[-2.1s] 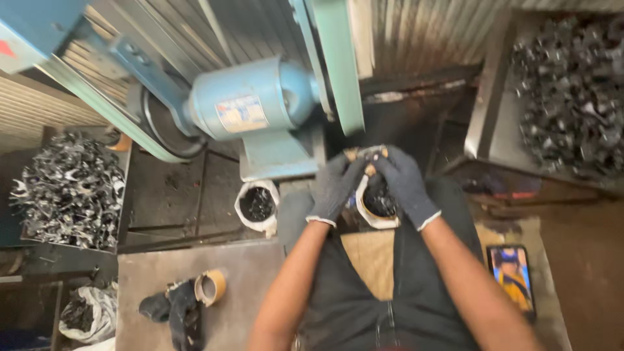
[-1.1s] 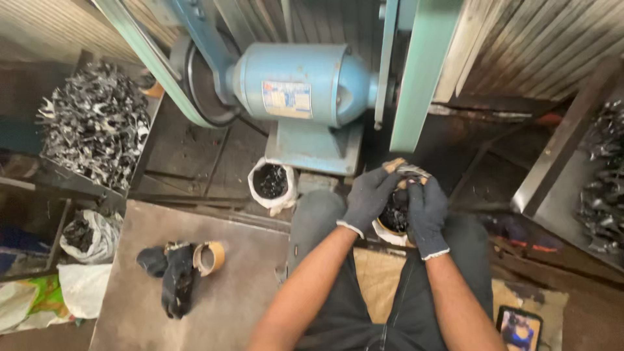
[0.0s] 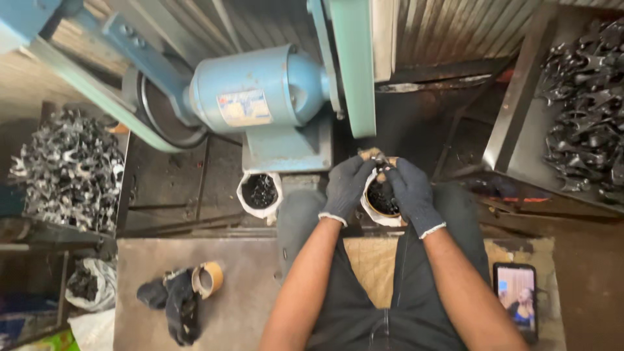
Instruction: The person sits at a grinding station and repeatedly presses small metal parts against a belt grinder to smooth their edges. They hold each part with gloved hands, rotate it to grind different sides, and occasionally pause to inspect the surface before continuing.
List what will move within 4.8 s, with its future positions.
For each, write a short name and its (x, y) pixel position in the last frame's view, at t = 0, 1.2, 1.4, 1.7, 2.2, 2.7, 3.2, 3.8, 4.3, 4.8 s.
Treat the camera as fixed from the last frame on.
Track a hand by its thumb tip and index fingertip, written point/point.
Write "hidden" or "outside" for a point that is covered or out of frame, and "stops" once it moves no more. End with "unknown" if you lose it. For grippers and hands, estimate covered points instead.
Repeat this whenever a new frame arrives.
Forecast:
small forked metal part: (380, 162) (381, 160) (386, 165) (380, 159) (366, 149) (375, 147) (385, 153) (371, 182) (357, 152) (365, 162)
left hand: (373, 161)/(374, 153) (377, 167)/(375, 155) (380, 170)/(377, 162) (369, 167)/(367, 153) (361, 151)/(355, 164) (372, 153)/(368, 161) (373, 160)/(369, 159) (358, 183)/(363, 186) (356, 155)/(361, 163) (364, 164)/(367, 168)
right hand: (389, 169)/(391, 166) (383, 168)/(388, 165) (389, 169)/(383, 167) (383, 165)/(379, 160) (372, 152)/(370, 151) (386, 149)/(382, 150) (386, 166)/(396, 148) (368, 202)/(365, 173) (360, 152)/(355, 144) (360, 176)/(362, 153)

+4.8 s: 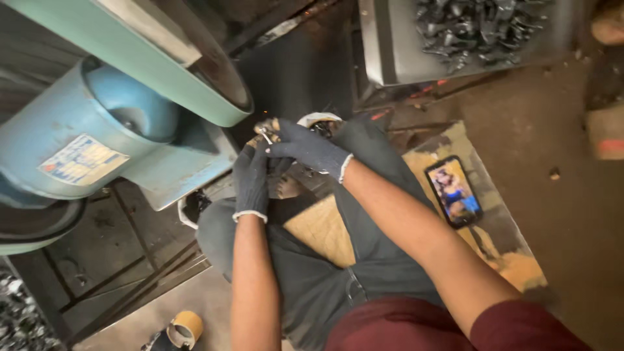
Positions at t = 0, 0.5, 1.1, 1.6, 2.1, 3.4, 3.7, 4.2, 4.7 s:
small forked metal part: (265, 135) (258, 131) (262, 125) (272, 122) (265, 98) hidden hidden hidden hidden
left hand: (263, 138)/(271, 139) (253, 138)/(255, 141) (259, 135)/(270, 129) (269, 134)/(272, 139) (269, 124)/(275, 110) (328, 186)/(322, 181) (327, 186)/(320, 180) (325, 195)/(318, 188) (335, 222)/(321, 215)
right hand: (268, 151)/(259, 127) (264, 154)/(249, 134) (259, 136)/(251, 132) (279, 128)/(266, 116) (266, 88)/(261, 79) (471, 143)/(468, 139) (456, 176)/(465, 155) (479, 158)/(476, 157) (479, 157)/(477, 156)

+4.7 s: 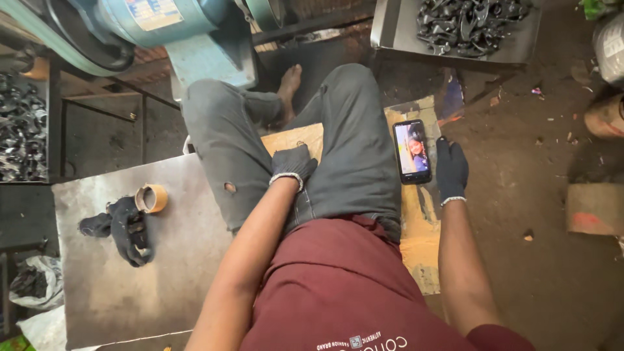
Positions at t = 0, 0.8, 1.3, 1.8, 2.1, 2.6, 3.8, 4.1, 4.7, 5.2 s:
small forked metal part: hidden hidden hidden hidden hidden (311, 96) (304, 119) (311, 108) (339, 93) (323, 98)
left hand: (312, 157)/(304, 152) (316, 163)/(315, 166) (319, 160)/(311, 169) (320, 153)/(313, 163) (322, 150)/(314, 157) (307, 110)/(308, 102) (302, 128)/(302, 113) (309, 118)/(312, 112) (306, 115)/(316, 115) (288, 108)/(296, 102)
right hand: (441, 131)/(443, 139) (464, 109)/(462, 106) unknown

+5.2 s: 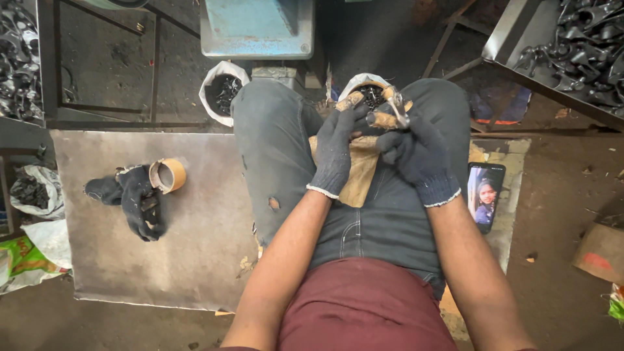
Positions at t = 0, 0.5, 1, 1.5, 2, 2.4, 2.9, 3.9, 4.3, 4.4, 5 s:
small forked metal part: (398, 107) (378, 134) (366, 51) (356, 31) hidden hidden hidden hidden hidden hidden hidden
small forked metal part: hidden hidden hidden hidden hidden (436, 56) (389, 72) (385, 26) (359, 25) (356, 23) (392, 45)
left hand: (350, 111)/(359, 99) (371, 133)/(380, 128) (356, 60)/(365, 67) (353, 44)/(356, 48) (381, 97)/(375, 93) (388, 78)/(388, 56) (378, 81)/(377, 53) (374, 24)/(371, 25) (351, 25)/(348, 26) (347, 27)/(342, 38) (381, 47)/(384, 39)
right hand: (411, 117)/(389, 107) (368, 156)/(365, 121) (359, 74)/(353, 53) (356, 36)/(347, 26) (524, 61)/(539, 55) (447, 68)/(448, 49) (392, 77)/(386, 69) (392, 30)/(390, 25) (367, 37)/(365, 32) (364, 32)/(361, 29) (396, 54)/(404, 46)

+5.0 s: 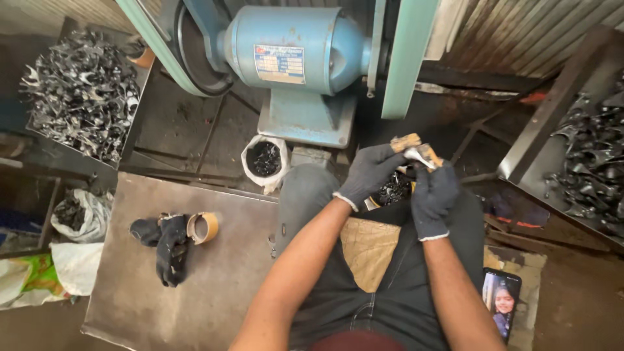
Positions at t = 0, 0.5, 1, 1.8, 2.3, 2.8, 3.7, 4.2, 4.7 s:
small forked metal part: (416, 156) (418, 155) (399, 153) (398, 139) (402, 150) (407, 154) (405, 134) (400, 151) (387, 143)
left hand: (406, 157)/(409, 150) (404, 160)/(392, 158) (397, 147)/(392, 152) (394, 135)/(388, 149) (394, 151)/(397, 149) (399, 155)/(392, 159) (402, 135)/(398, 140) (394, 159)/(389, 148) (381, 142)/(377, 147)
right hand: (419, 163)/(426, 159) (415, 160)/(426, 148) (405, 158)/(408, 160) (403, 147)/(399, 148) (406, 158)/(414, 156) (410, 162)/(413, 157) (411, 141)/(409, 144) (400, 159)/(405, 151) (394, 149)/(391, 150)

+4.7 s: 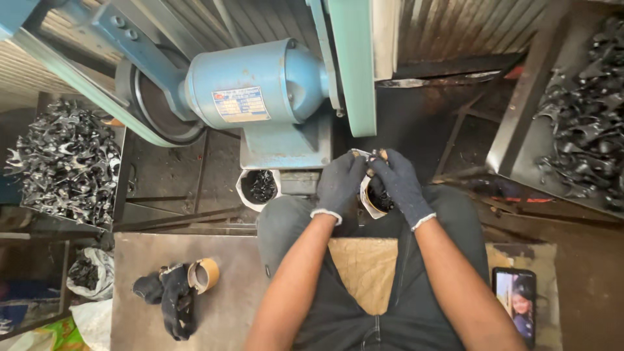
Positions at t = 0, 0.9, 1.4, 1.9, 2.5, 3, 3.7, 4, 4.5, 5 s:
small forked metal part: (367, 155) (390, 140) hidden hidden (371, 146) (373, 151) (375, 160) (374, 143) (388, 146) (384, 128)
left hand: (360, 156)/(358, 161) (384, 151)/(383, 153) unknown
right hand: (375, 160)/(373, 161) (396, 142)/(392, 140) unknown

